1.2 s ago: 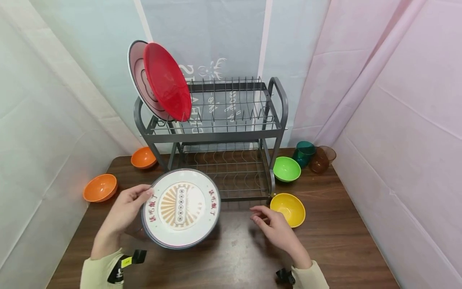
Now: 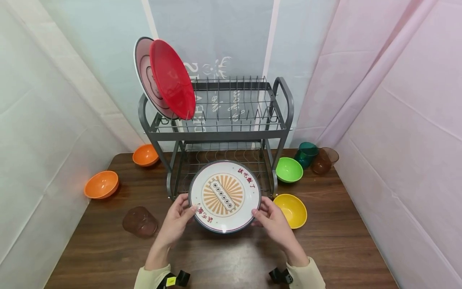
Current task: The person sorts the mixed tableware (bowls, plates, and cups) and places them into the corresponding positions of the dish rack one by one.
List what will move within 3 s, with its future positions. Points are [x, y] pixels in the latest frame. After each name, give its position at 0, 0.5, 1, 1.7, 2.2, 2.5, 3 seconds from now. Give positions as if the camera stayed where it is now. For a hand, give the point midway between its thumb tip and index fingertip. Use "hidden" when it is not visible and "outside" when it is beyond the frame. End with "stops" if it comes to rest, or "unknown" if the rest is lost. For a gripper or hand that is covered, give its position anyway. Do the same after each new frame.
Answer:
white plate with orange sunburst pattern: [224, 197] [232, 196] [235, 194] [230, 195] [231, 186] [232, 159] hidden
left hand: [198, 203] [206, 210] [212, 218] [221, 214] [218, 216] [211, 217] unknown
right hand: [255, 206] [265, 197] [269, 189] [258, 181] [259, 158] [265, 124] unknown

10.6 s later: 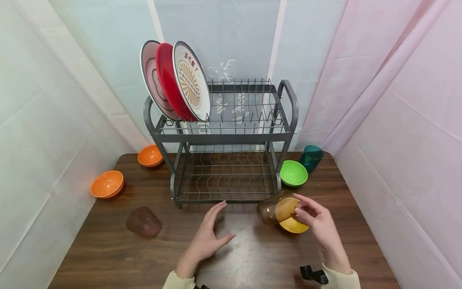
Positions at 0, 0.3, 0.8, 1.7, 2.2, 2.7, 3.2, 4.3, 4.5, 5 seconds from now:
translucent brown cup: [278, 209] [253, 220] [243, 218] [232, 218] [224, 206] [211, 176] [204, 155] [198, 142] stops
left hand: [233, 221] [241, 223] [240, 225] [239, 218] [228, 200] [217, 172] [210, 150] [204, 138] stops
right hand: [300, 204] [274, 211] [261, 211] [242, 221] [246, 224] [253, 223] [259, 222] [246, 235] [245, 236] [248, 234]

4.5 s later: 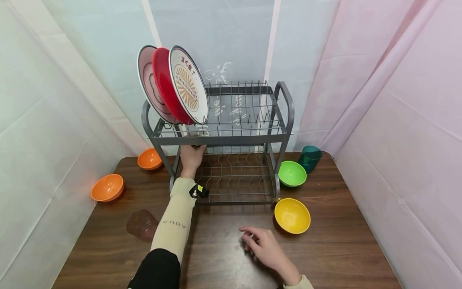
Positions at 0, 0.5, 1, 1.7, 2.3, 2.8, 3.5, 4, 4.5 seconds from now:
left hand: [203, 139] [204, 139] [199, 142] [206, 165] [218, 187] [223, 201] [228, 219] [230, 225] [228, 223]
right hand: [244, 237] [248, 235] [252, 231] [269, 218] [292, 204] [306, 190] [318, 169] [318, 164] [322, 167]

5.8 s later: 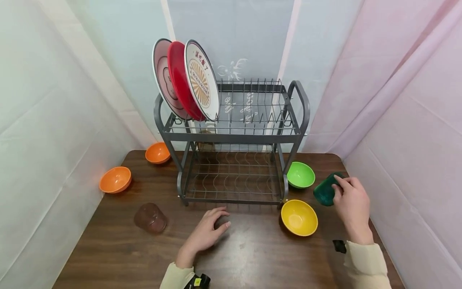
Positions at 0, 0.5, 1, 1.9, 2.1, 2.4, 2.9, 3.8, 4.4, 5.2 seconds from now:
translucent teal cup: [329, 189] [310, 200] [297, 209] [254, 231] [252, 227] [248, 225] [245, 224] [240, 210] [233, 181] [234, 147]
left hand: [233, 222] [233, 220] [238, 218] [250, 231] [245, 229] [244, 226] [250, 227] [249, 211] [241, 176] [238, 139]
right hand: [342, 183] [328, 193] [314, 202] [274, 220] [273, 220] [269, 222] [261, 224] [260, 227] [269, 230] [269, 232]

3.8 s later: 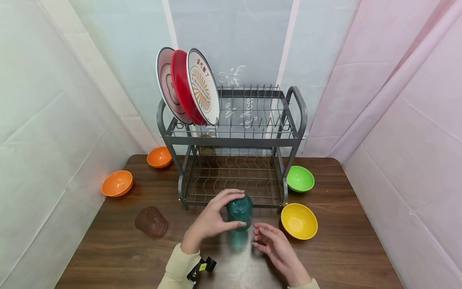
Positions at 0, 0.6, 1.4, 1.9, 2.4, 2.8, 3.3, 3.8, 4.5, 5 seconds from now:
translucent teal cup: [240, 211] [233, 183] [235, 150] stops
translucent dusky pink cup: [152, 222] [152, 222] [152, 222] [152, 222] [152, 222] [152, 222] [152, 222] [152, 222] [158, 219] [181, 223]
left hand: [248, 212] [241, 179] [238, 143] [240, 142] [235, 143] [225, 161] [188, 199] [160, 216] [159, 218] [174, 211]
right hand: [259, 229] [268, 232] stops

